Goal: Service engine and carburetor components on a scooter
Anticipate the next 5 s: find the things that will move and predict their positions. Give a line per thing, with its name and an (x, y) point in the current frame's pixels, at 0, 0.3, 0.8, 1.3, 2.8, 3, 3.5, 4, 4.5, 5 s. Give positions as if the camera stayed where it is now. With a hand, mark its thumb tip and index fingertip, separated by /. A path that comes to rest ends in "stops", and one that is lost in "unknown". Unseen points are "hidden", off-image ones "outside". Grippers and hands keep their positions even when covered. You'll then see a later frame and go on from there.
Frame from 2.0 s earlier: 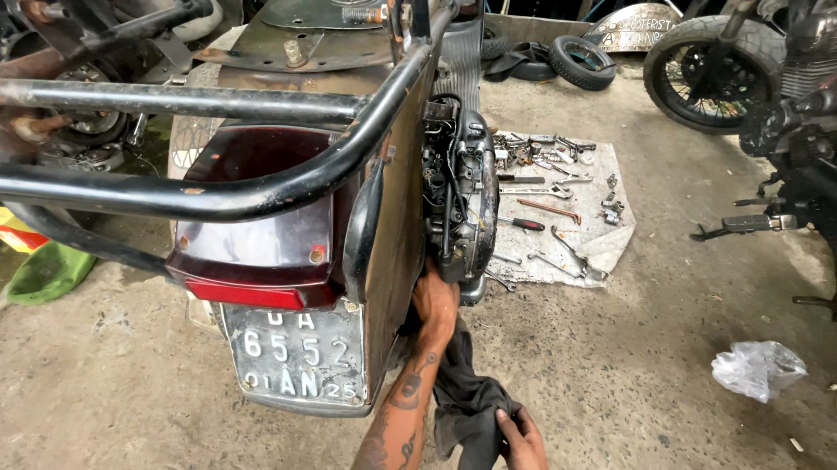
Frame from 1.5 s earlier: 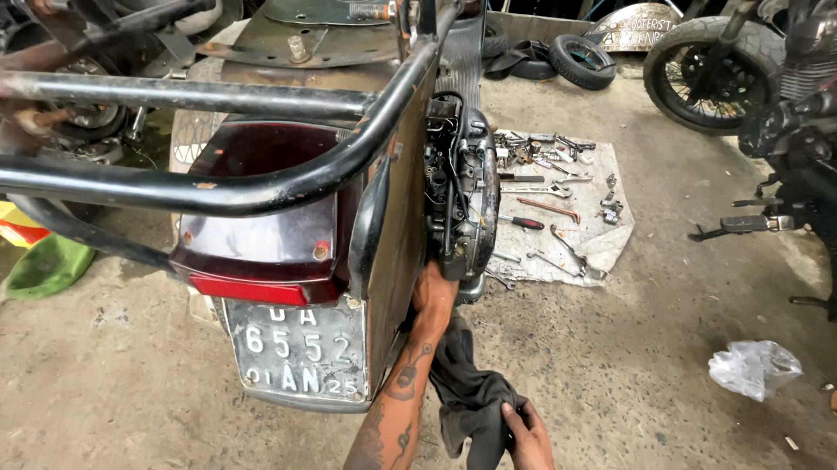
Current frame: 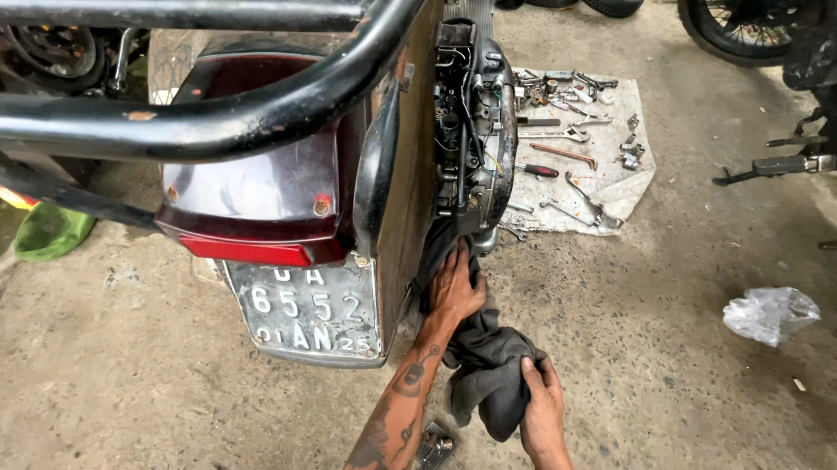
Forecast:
dark grey rag: (481, 350) (489, 355) (500, 356) (517, 372) (500, 362) stops
left hand: (482, 276)/(461, 239) (470, 257)/(457, 238) (484, 257)/(445, 249) (508, 318)/(489, 312) (476, 215)/(453, 184) (474, 210)/(451, 182) (475, 212)/(455, 178) (467, 217)/(458, 181) (485, 218)/(462, 191) (492, 206)/(450, 172)
right hand: (526, 362)/(520, 351) (538, 363)/(534, 355) (557, 369)/(552, 359) (571, 282)/(585, 262) (486, 192)/(487, 178) (477, 189)/(482, 174) (481, 184)/(484, 177) (483, 188)/(487, 184) (524, 138)/(513, 129) (507, 153)/(524, 131)

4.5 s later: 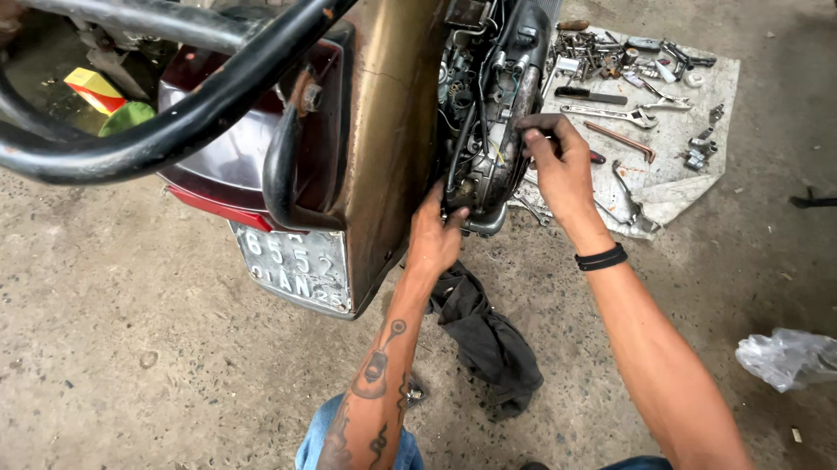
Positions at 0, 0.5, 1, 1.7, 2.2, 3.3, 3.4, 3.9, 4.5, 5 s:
left hand: (473, 209)/(459, 178) (481, 200)/(448, 157) (483, 199)/(465, 166) (482, 195)/(467, 169) (476, 194)/(459, 170) (474, 190)/(442, 176) (464, 192)/(432, 184) (496, 85)/(475, 79) (489, 70)/(483, 58) (496, 52)/(484, 54)
right hand: (525, 137)/(517, 124) (507, 149)/(533, 126) (505, 149)/(533, 127) (476, 175)/(533, 127) (470, 181)/(533, 124) (529, 29)/(513, 33) (521, 34)/(512, 34) (518, 9)/(499, 24) (512, 20)/(498, 27) (514, 20)/(509, 31)

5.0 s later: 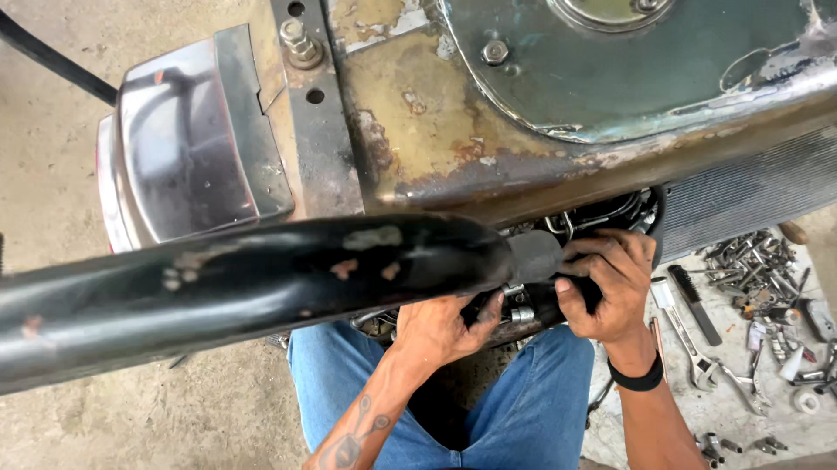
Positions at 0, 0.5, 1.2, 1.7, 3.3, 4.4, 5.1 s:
blue-handled screwdriver: (301, 307) (301, 307) (301, 307) (301, 307) (301, 307) (315, 344) (571, 409)
left hand: (501, 295)/(496, 280) (498, 297)/(492, 287) (487, 299)/(490, 295) (479, 296)/(479, 297) (405, 387)/(404, 392) (316, 346)/(311, 337) (534, 351)/(549, 322)
right hand: (559, 285)/(560, 276) (556, 282)/(557, 271) (520, 223)/(518, 207) (515, 222)/(519, 203) (536, 336)/(530, 327) (389, 405)/(387, 390) (557, 410)/(551, 367)

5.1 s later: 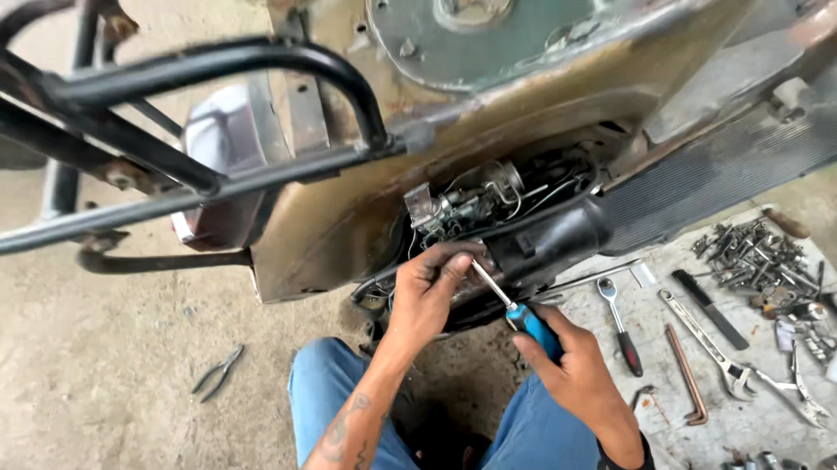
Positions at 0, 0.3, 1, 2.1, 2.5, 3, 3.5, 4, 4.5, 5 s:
blue-handled screwdriver: (521, 317) (523, 293) (526, 220) (529, 230) (497, 414) (492, 410) (547, 362) (547, 363) (535, 374) (520, 387)
left hand: (470, 254)/(485, 239) (466, 229)/(469, 232) (450, 217)/(456, 181) (444, 219)/(449, 192) (502, 370)/(510, 382) (491, 350)/(505, 381) (469, 312)/(473, 289) (465, 311)/(479, 302) (472, 331)/(484, 328) (486, 349)/(486, 342)
right hand: (521, 336)/(518, 309) (529, 316)/(529, 276) (529, 224)/(532, 218) (545, 223)/(545, 221) (499, 404)/(496, 354) (511, 389)/(480, 407) (531, 357)/(526, 337) (539, 356)/(536, 314) (527, 368)/(518, 329) (530, 374)/(518, 348)

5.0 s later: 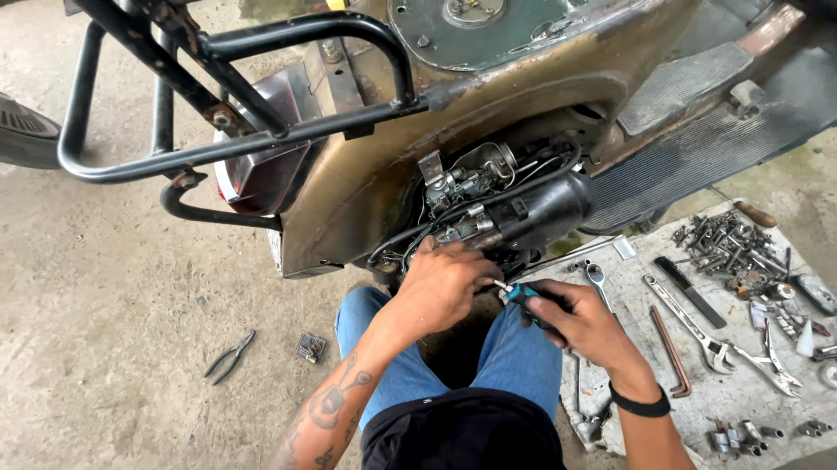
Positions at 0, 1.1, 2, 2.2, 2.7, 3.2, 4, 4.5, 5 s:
blue-handled screwdriver: (521, 295) (525, 187) (512, 190) (510, 190) (511, 184) (509, 187) (514, 188) (520, 184) (506, 190)
left hand: (492, 280)/(491, 278) (454, 187)/(461, 161) (458, 190)/(461, 165) stops
right hand: (528, 303)/(517, 286) (526, 199)/(525, 183) (515, 203)/(513, 181) (512, 202)/(510, 182) (507, 194)/(509, 187) (509, 200)/(520, 181) (506, 195)/(526, 187) (508, 192)/(530, 192) (501, 197)/(522, 184)

